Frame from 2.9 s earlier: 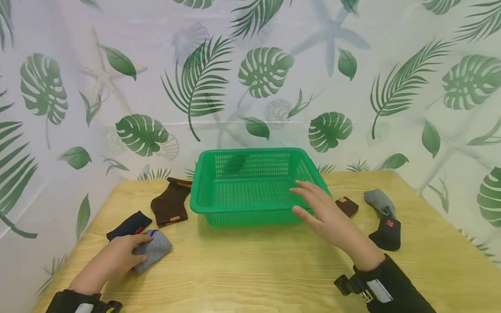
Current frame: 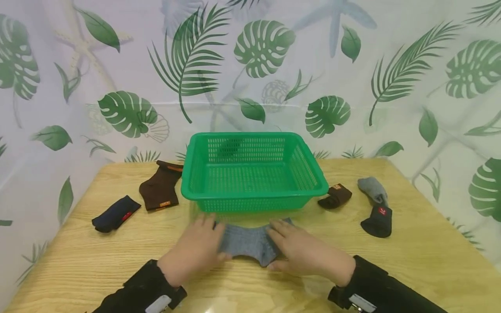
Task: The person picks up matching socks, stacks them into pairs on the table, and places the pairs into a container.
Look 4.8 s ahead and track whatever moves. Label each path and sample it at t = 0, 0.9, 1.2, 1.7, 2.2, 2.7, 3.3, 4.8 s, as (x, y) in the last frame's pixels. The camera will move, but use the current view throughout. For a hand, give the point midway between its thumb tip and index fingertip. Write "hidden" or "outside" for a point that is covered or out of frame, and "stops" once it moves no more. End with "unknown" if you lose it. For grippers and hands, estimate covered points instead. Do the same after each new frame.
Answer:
gray sock with blue logo: (373, 190) (373, 190) (373, 190) (373, 190) (366, 190) (340, 201) (274, 229) (267, 244)
left hand: (238, 237) (239, 241) (222, 248) (218, 239) (231, 235) (245, 227) (272, 206) (258, 216)
right hand: (275, 238) (281, 242) (295, 238) (341, 198) (367, 193) unknown

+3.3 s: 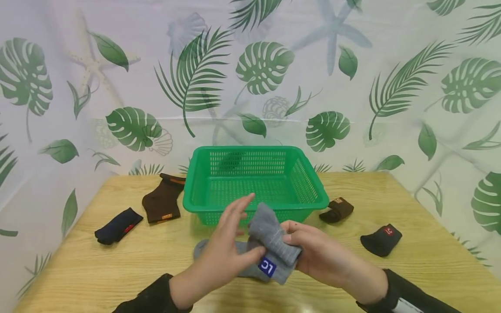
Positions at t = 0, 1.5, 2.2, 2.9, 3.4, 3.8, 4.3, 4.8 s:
gray sock with blue logo: (272, 243) (267, 259) (255, 248) (251, 255) stops
left hand: (272, 220) (259, 230) (222, 224) (222, 236) (224, 239) (225, 241) (226, 239) (260, 276)
right hand: (284, 229) (281, 243) (299, 223) (292, 231) (293, 232) (295, 233) (295, 235) (269, 273)

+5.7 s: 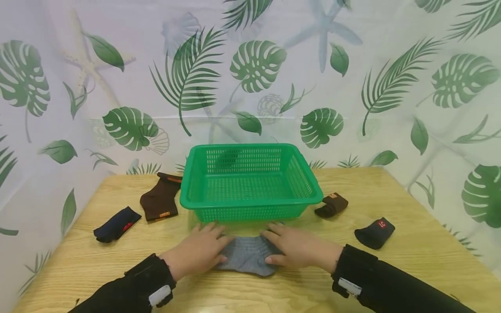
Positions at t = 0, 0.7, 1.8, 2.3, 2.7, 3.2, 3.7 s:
gray sock with blue logo: (247, 254) (247, 254) (246, 255) (250, 252) (250, 195) (250, 165) (249, 172)
left hand: (241, 242) (234, 242) (209, 241) (213, 224) (212, 172) (222, 151) (223, 161)
right hand: (270, 241) (272, 242) (296, 235) (297, 220) (301, 179) (292, 152) (284, 160)

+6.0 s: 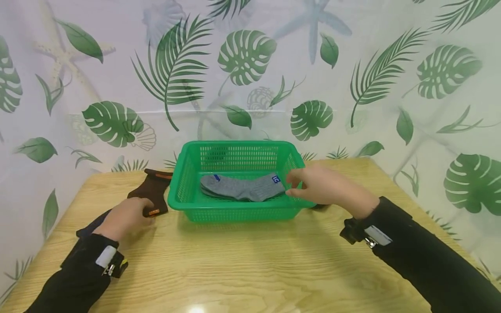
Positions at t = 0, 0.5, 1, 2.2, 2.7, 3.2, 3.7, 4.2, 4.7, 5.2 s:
brown sock with orange logo: (152, 191) (156, 203) (198, 240) (243, 259) (246, 258) (253, 262) stops
brown sock with orange logo: (320, 206) (320, 206) (320, 206) (320, 206) (320, 206) (316, 213) (299, 228) hidden (252, 215) (249, 241)
left hand: (167, 208) (187, 225) (245, 265) (223, 259) (227, 266) (231, 266) (231, 262) (248, 237) (266, 246) (223, 235)
right hand: (292, 189) (288, 208) (273, 240) (290, 263) unknown

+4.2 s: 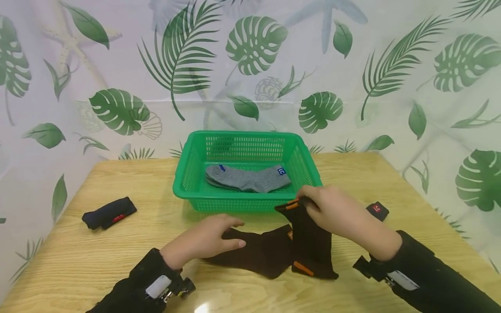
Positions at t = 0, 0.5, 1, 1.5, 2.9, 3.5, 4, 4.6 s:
brown sock with orange logo: (311, 239) (273, 212) (254, 240) (257, 246) (255, 252) (255, 253) (253, 255) (253, 178)
left hand: (253, 228) (270, 238) (228, 225) (229, 222) (227, 229) (222, 228) (217, 234) (218, 166)
right hand: (304, 198) (294, 177) (303, 215) (302, 235) (300, 238) (302, 235) (300, 233) (298, 167)

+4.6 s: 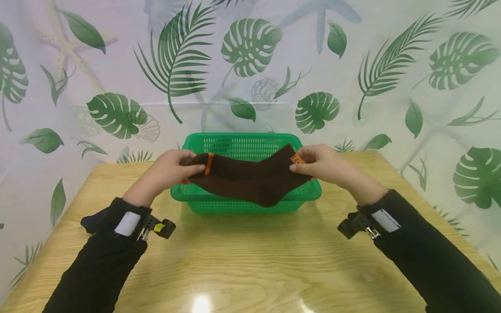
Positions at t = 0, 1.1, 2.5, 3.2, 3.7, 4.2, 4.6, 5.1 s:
brown sock with orange logo: (249, 179) (247, 160) (247, 178) (244, 180) stops
black sock with red logo: (95, 221) (95, 221) (95, 221) (95, 221) (95, 221) (109, 218) (140, 230) (242, 261)
left hand: (215, 168) (221, 143) (224, 164) (234, 178) (232, 148) (141, 203) (166, 218) (255, 243)
right hand: (295, 167) (281, 152) unknown

